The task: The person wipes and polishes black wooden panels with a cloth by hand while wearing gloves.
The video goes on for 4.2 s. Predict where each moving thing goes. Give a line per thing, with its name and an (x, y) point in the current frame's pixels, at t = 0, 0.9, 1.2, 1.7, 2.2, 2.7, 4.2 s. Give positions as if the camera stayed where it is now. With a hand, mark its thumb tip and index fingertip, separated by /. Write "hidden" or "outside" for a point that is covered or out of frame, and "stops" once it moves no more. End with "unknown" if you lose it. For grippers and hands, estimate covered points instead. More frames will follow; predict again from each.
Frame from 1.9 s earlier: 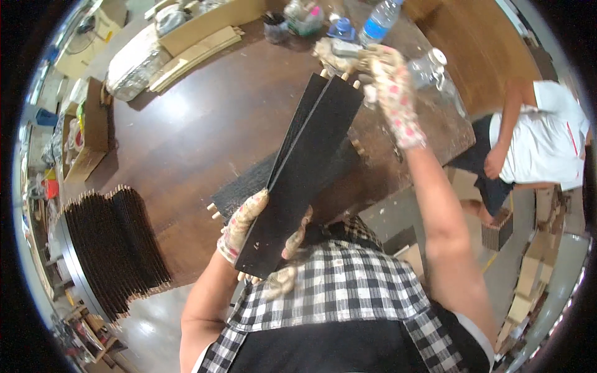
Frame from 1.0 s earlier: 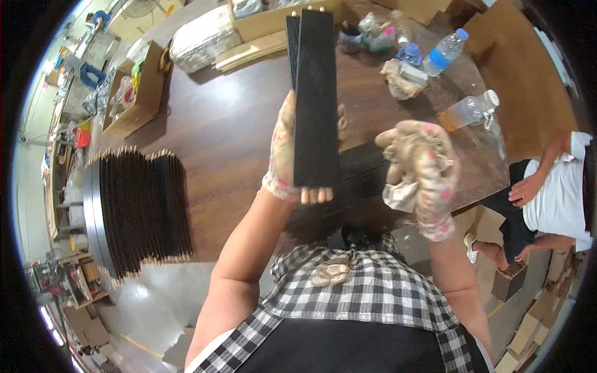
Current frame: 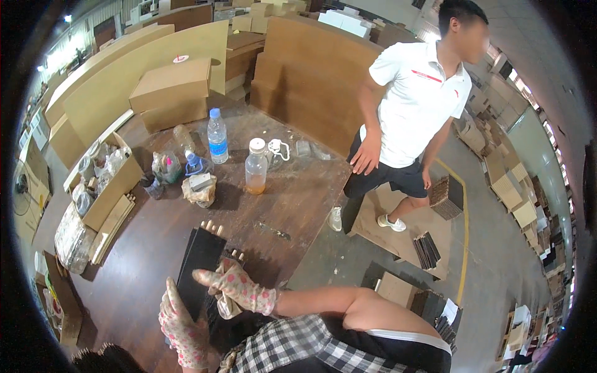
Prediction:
small bunch of black doweled panels: (196, 275) (157, 333) (156, 345) (126, 372) (130, 368) outside outside
wide stack of black doweled panels: (224, 312) (224, 312) (224, 312) (224, 312) (224, 312) (201, 299) (204, 304)
stained wiping cloth: (227, 304) (231, 318) (244, 301) (230, 302) (238, 291) (218, 295) hidden
left hand: (200, 312)/(167, 280) (183, 353)/(150, 342) (189, 371)/(156, 365) outside (149, 370)/(127, 370) (228, 324)/(184, 296) (218, 344)/(161, 330)
right hand: (198, 270)/(209, 278) (191, 313)/(178, 295) (206, 283)/(196, 280) (199, 291)/(191, 289) (204, 265)/(203, 264) (209, 281)/(198, 264) (199, 347)/(178, 332)

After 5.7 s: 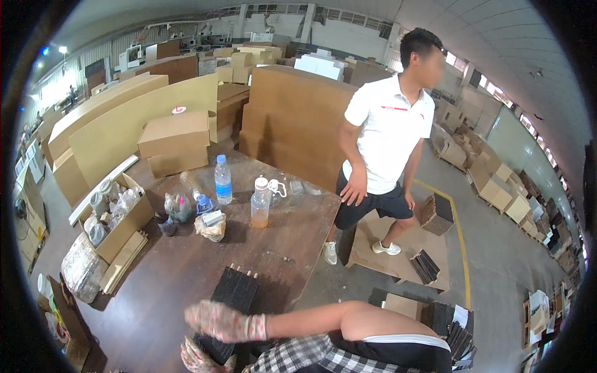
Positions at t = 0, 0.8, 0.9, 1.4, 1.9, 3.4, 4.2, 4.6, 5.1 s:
wide stack of black doweled panels: (229, 308) (226, 319) (229, 316) (231, 317) (237, 303) (237, 304) (240, 303) (239, 302) (237, 307)
white-capped bottle of amber liquid: (260, 204) (260, 204) (260, 204) (260, 204) (260, 204) (262, 208) (286, 210) (264, 201) (252, 215)
left hand: (233, 356)/(185, 336) (191, 365)/(182, 357) (193, 360)/(184, 353) (203, 358)/(190, 353) (239, 348)/(186, 329) (246, 343)/(209, 320) stops
right hand: (205, 328)/(191, 318) (254, 251)/(246, 250) (250, 258)/(242, 257) (250, 265)/(242, 267) (267, 226)/(264, 228) (255, 185)/(258, 176) (317, 218)/(310, 220) (262, 180)/(267, 165) (254, 201)/(250, 189)

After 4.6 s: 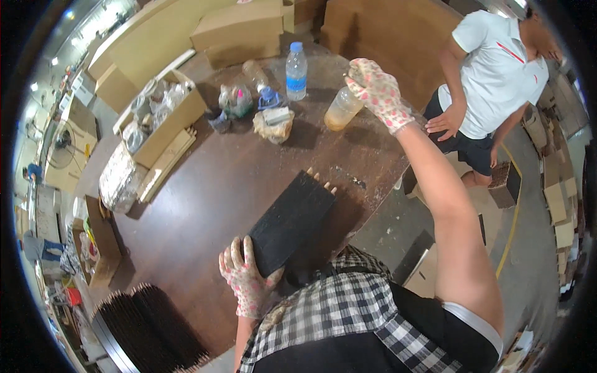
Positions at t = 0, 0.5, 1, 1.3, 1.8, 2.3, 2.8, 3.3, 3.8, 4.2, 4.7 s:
wide stack of black doweled panels: (287, 226) (283, 231) (283, 231) (273, 242) (289, 225) (277, 235) (287, 226) (285, 225) (280, 226) (282, 224) (270, 245)
white-capped bottle of amber liquid: (345, 105) (327, 122) (330, 117) stops
left hand: (278, 270)/(246, 238) (282, 272)/(245, 241) (284, 269)/(240, 238) (277, 282)/(237, 247) (278, 278)/(239, 247) (276, 275)/(236, 243) (274, 277)/(229, 249) (272, 273)/(226, 248) (271, 274)/(226, 246) (275, 270)/(231, 243) (276, 281)/(228, 251)
right hand: (348, 80)/(356, 64) (335, 105)/(332, 89) (318, 171)/(311, 158) (293, 193)/(290, 182) (269, 248)/(258, 222) (313, 174)/(308, 161) (261, 247)/(260, 240) (271, 264)/(266, 263) (261, 246)/(259, 242) (249, 252)/(242, 244) (268, 228)/(266, 223)

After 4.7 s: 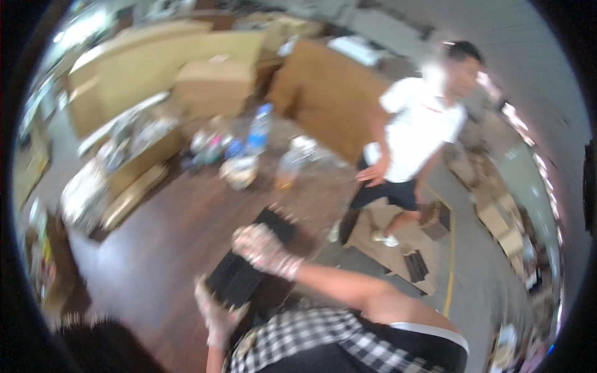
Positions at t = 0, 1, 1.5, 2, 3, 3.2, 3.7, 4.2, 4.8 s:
wide stack of black doweled panels: (246, 266) (256, 250) (258, 260) (261, 247) (262, 251) (260, 251) (262, 249) (259, 254) (264, 249)
stained wiping cloth: hidden (210, 272) hidden hidden (335, 186) (334, 202) hidden hidden hidden
white-capped bottle of amber liquid: (290, 165) (290, 165) (290, 165) (290, 165) (306, 165) (310, 172) (304, 169) (305, 162) (305, 162)
left hand: (250, 303)/(203, 273) (250, 298)/(199, 268) (265, 294)/(220, 254) (264, 279)/(242, 241) (269, 280)/(266, 252) (264, 280)/(267, 254) (269, 276)/(240, 241) stops
right hand: (244, 250)/(241, 247) (226, 276)/(221, 272) (279, 217)/(276, 215) (324, 161)/(323, 157) (337, 170)/(333, 170) (337, 186)/(334, 186) (305, 156)/(306, 142) (264, 227)/(263, 221) (279, 203)/(279, 203)

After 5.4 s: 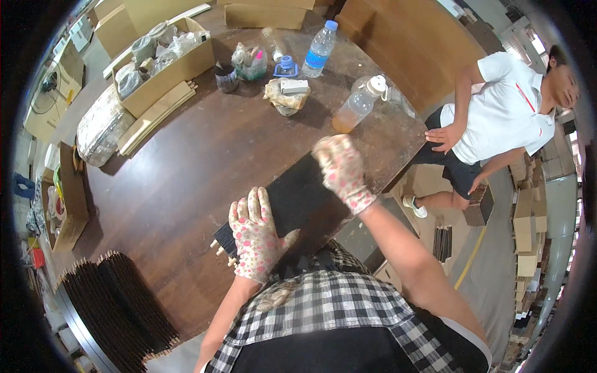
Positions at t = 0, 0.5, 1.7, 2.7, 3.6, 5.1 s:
wide stack of black doweled panels: (289, 203) (275, 208) (281, 199) (287, 199) (282, 207) (281, 202)
stained wiping cloth: hidden hidden hidden (363, 154) hidden (305, 181)
right hand: (316, 157)/(313, 153) (277, 188)/(275, 180) (271, 202)/(270, 193) (355, 153)/(353, 153) (303, 163)/(301, 159) (311, 190)/(305, 187)

